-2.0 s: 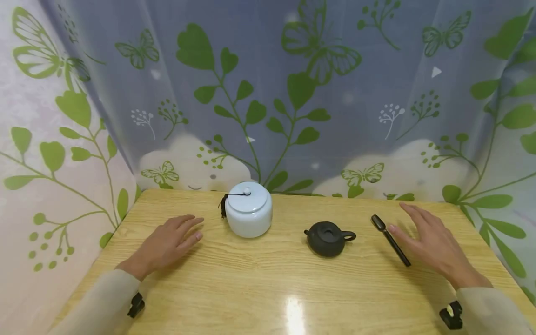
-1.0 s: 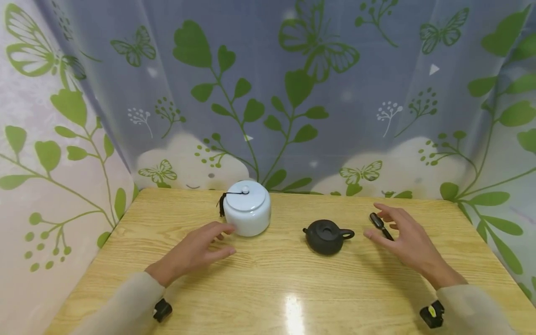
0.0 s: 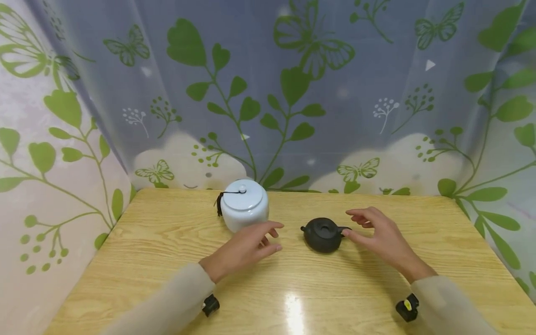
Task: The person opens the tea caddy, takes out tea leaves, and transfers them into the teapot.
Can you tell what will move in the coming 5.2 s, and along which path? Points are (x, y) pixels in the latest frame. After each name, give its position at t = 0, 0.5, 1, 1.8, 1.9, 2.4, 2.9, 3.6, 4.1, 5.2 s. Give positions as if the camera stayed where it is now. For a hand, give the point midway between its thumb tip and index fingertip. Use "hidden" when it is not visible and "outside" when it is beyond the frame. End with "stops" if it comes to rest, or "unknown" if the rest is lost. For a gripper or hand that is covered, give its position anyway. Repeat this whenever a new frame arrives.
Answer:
small black teapot lid: (323, 228) (323, 228) (323, 228) (323, 227) (322, 227) (323, 230) (328, 253) (330, 272) stops
left hand: (282, 233) (295, 227) (304, 226) (307, 227) (307, 227) (307, 227) (307, 227) (307, 227) (307, 226) (275, 236)
right hand: (341, 218) (333, 220) (325, 224) (322, 223) (322, 223) (324, 228) (326, 248) (326, 265) (328, 265) (308, 231)

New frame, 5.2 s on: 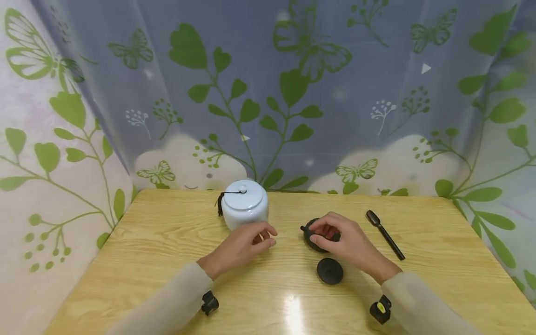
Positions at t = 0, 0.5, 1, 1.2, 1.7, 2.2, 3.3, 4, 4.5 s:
left hand: (275, 235) (251, 237) (235, 230) (232, 227) (227, 216) (232, 205) (242, 197) stops
right hand: (307, 231) (296, 219) (280, 206) (273, 202) (258, 191) (248, 191) (241, 189) stops

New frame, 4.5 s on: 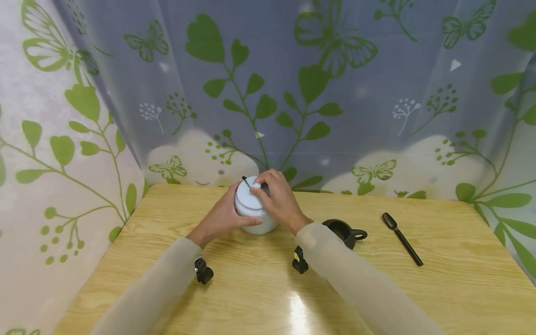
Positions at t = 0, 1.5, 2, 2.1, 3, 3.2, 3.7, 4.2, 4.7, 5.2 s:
white tea caddy lid with tassel: (255, 192) (265, 254) (267, 261) stops
right hand: (253, 185) (261, 247) (265, 254) (265, 254) (264, 253) (268, 246) (293, 223) (328, 213) (357, 215) (382, 221)

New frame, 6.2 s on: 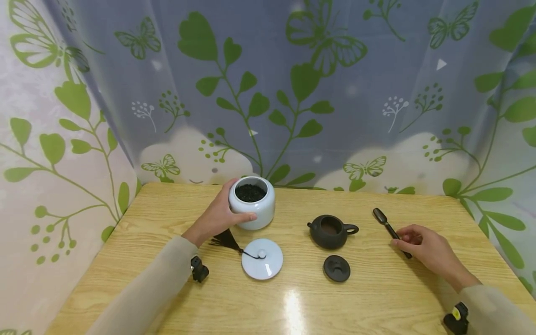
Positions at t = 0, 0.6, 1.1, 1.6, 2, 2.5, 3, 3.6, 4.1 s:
long black tea scoop: (393, 233) (391, 234) (392, 230) (394, 223) (392, 216) (369, 199) (340, 192) (313, 183) (294, 179)
right hand: (387, 233) (391, 236) (390, 228) (393, 219) (392, 211) (372, 195) (348, 186) (320, 179) (301, 175)

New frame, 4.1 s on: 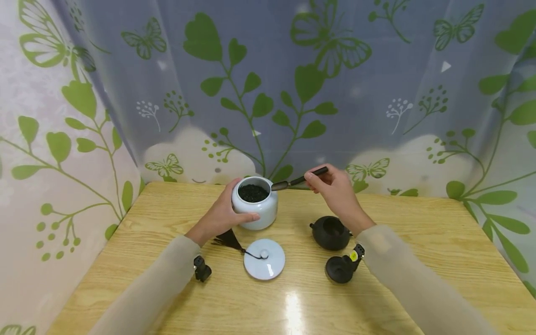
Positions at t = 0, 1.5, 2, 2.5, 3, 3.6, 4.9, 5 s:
long black tea scoop: (299, 180) (268, 189) (267, 191) (267, 190) (269, 189) (273, 189) (326, 192) (332, 194)
right hand: (304, 175) (266, 187) (264, 190) (265, 189) (268, 185) (276, 184) (331, 187) (336, 188)

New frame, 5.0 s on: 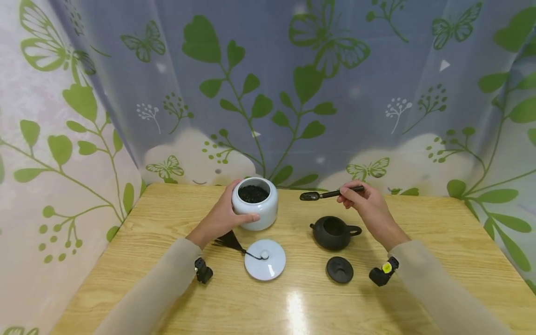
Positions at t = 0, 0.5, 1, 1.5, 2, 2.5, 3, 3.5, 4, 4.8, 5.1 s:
long black tea scoop: (332, 194) (355, 207) (363, 216) (360, 218) (355, 219) (358, 210) (346, 198) (321, 189) (301, 184) (280, 181) (275, 182)
right hand: (336, 188) (357, 201) (366, 209) (362, 211) (354, 215) (360, 205) (350, 193) (325, 185) (305, 180) (284, 178) (277, 179)

